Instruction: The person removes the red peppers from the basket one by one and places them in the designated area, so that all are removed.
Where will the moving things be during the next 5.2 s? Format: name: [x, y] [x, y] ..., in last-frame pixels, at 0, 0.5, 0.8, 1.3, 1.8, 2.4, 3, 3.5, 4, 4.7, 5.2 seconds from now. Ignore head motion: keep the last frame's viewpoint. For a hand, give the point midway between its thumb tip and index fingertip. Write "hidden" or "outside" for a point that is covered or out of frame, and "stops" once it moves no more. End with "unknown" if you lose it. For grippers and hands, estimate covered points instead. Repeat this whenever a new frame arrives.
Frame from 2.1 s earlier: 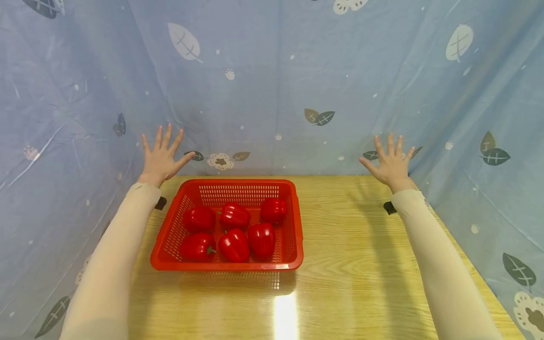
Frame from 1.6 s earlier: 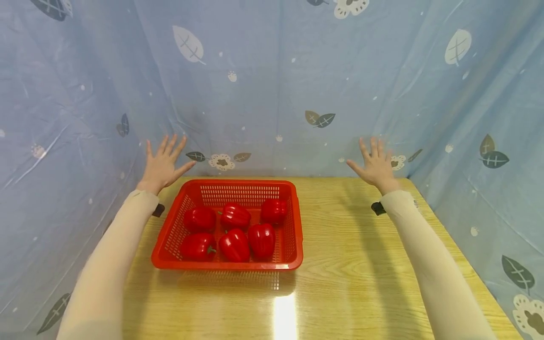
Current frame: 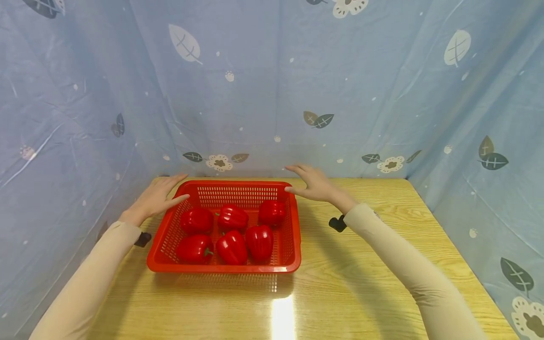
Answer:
red bell pepper: [272, 212] [272, 212] [272, 212] [272, 212] [272, 212] [271, 212] [271, 211] [270, 205] [276, 197] [294, 186] [307, 184]
right hand: [286, 178] [276, 187] [273, 191] [268, 200] [266, 208] [267, 212] [267, 209] [269, 201] [277, 191] [298, 181] [313, 179]

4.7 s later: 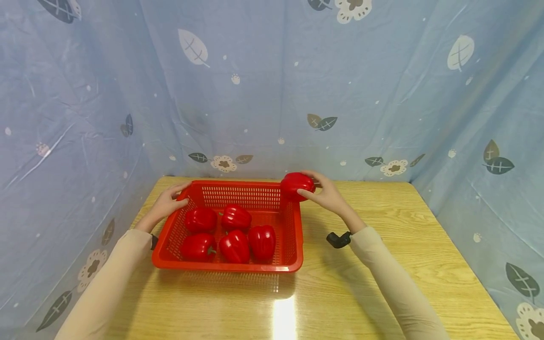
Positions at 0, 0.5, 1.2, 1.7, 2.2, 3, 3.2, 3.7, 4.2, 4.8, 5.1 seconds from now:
red bell pepper: [297, 187] [310, 185] [331, 188] [340, 194] [349, 200] [365, 204] [368, 205] [375, 207] [380, 207] stops
right hand: [301, 182] [316, 181] [337, 183] [346, 190] [355, 195] [374, 199] [377, 200] [386, 203] [392, 204] [396, 206] [396, 206]

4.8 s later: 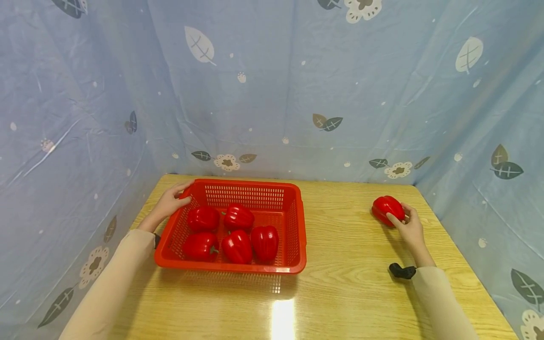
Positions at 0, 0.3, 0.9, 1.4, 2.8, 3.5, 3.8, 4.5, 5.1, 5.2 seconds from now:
right hand: [401, 209] [401, 209] [400, 207] [399, 201] [380, 191] [364, 190] [355, 189] [338, 190] [323, 193] [319, 194]

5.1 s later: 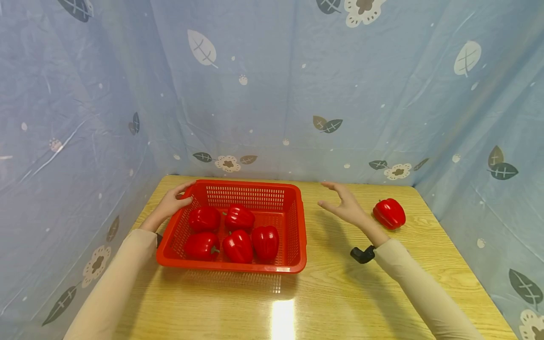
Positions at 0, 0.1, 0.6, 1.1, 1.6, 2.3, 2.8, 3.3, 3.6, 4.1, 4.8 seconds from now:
right hand: [323, 193] [319, 195] [304, 202] [292, 207] [281, 211] [270, 221] [264, 229] [262, 238] [262, 240] [263, 240] [265, 243]

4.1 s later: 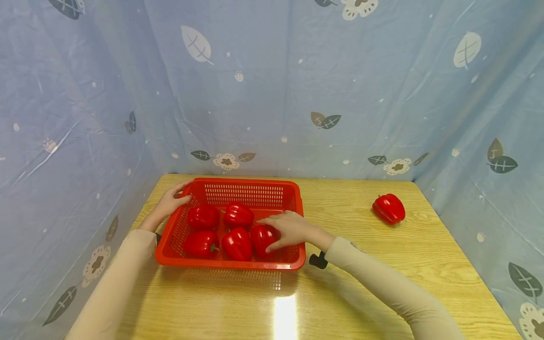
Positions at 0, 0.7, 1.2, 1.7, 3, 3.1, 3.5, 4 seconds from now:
red bell pepper: [264, 240] [265, 240] [265, 239] [265, 236] [279, 216] [280, 214] [288, 210] [299, 206]
right hand: [262, 238] [264, 241] [265, 239] [265, 235] [282, 213] [284, 212] [292, 209] [304, 205]

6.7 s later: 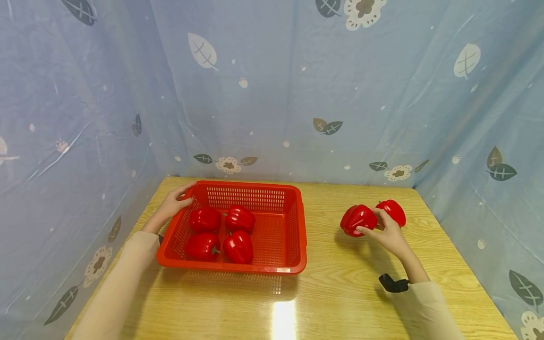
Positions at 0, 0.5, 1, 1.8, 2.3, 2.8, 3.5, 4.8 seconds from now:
red bell pepper: [359, 221] [366, 227] [374, 233] [385, 241] [396, 242] [402, 242] [407, 242] [407, 241]
right hand: [367, 220] [375, 228] [383, 233] [395, 241] [405, 244] [413, 242] [418, 237] [420, 228]

